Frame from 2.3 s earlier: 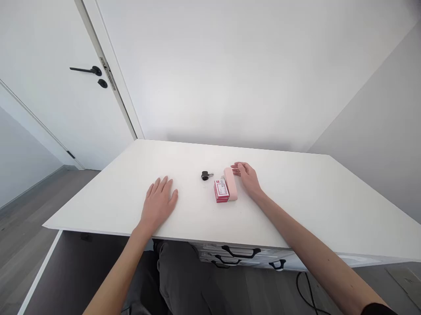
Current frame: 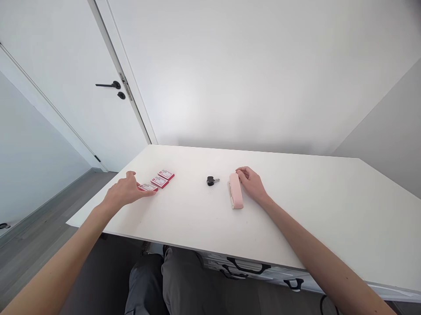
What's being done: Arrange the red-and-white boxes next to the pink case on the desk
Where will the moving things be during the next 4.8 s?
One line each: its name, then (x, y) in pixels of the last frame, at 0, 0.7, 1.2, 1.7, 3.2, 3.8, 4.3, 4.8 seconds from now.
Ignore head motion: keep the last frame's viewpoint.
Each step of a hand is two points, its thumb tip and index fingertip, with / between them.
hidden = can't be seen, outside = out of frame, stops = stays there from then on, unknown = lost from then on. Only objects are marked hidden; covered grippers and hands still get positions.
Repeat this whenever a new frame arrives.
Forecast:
black-headed keys: (212, 181) (211, 175) (192, 173) (172, 170) stops
pink stapler: (236, 191) (236, 191) (236, 191) (236, 190) (230, 186) stops
left hand: (156, 190)/(138, 175) (219, 193)/(222, 180) (187, 174)/(179, 166) (203, 185)/(207, 178) (228, 194)/(224, 197) (229, 197)/(226, 194) (226, 193)/(226, 195) (225, 192)/(229, 194)
right hand: (238, 171)/(236, 173) (238, 170)/(236, 171) (238, 167)/(235, 173) (230, 176)/(226, 174) (224, 186)/(224, 185) (231, 181)/(224, 180) (230, 182)/(224, 180) (229, 185)/(222, 181)

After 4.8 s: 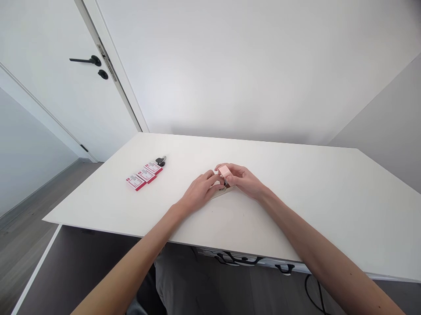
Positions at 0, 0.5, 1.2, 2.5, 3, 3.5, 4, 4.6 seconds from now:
pink stapler: (224, 177) (224, 177) (224, 179) (214, 171) (214, 171) (203, 156) (181, 153) (165, 149)
left hand: (220, 185)/(224, 187) (221, 184)/(226, 184) (217, 179)/(218, 181) (199, 171)/(199, 175) (209, 177)/(209, 173) (213, 180)/(217, 171) (201, 171)/(191, 154) (187, 167)/(182, 155)
right hand: (225, 178)/(217, 173) (224, 177)/(217, 173) (227, 175)/(219, 172) (210, 185)/(209, 171) (222, 167)/(222, 171) (238, 155)/(235, 164) stops

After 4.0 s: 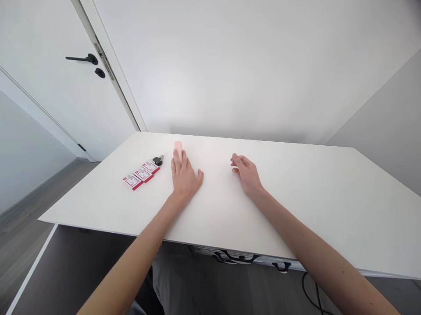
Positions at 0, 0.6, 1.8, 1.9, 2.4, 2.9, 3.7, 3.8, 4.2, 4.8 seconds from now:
red-and-white staple box: (133, 181) (133, 181) (177, 192) (184, 190) (195, 183) (197, 184) (201, 188) (202, 191) (207, 196) (208, 195)
pink stapler: (178, 152) (162, 149) (162, 154) stops
strip of metal staples: hidden hidden hidden hidden (218, 175) (215, 178) (216, 174) (216, 174) (216, 172) (211, 178)
left hand: (199, 170)/(188, 153) (184, 167)/(179, 154) (183, 198)/(177, 184) (191, 195)/(186, 184) (197, 186)/(195, 178) (198, 188)/(193, 172) (203, 193)/(199, 178) (204, 195)/(201, 179) (202, 190)/(196, 179) (197, 194)/(195, 185)
right hand: (234, 154)/(232, 164) (232, 155)/(231, 165) (229, 159)/(229, 170) (229, 159)/(229, 170) (220, 166)/(221, 175) (216, 173)/(218, 182) (216, 172)/(219, 181) (216, 171)/(219, 179) (218, 169)/(216, 177) (212, 177)/(209, 180)

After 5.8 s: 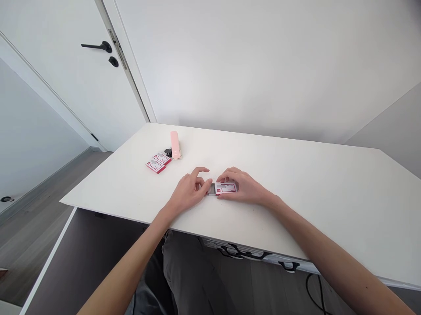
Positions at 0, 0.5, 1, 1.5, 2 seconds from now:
red-and-white staple box: (225, 188) (224, 189) (223, 188) (210, 184) (141, 181)
left hand: (211, 180)/(210, 174) (213, 186)/(213, 176) (213, 184)/(214, 177) (211, 190)/(208, 182) (140, 187)/(138, 173)
right hand: (220, 198)/(217, 185) (217, 197)/(216, 186) (216, 196)/(215, 185) (224, 181)/(221, 170) (225, 177)/(222, 172)

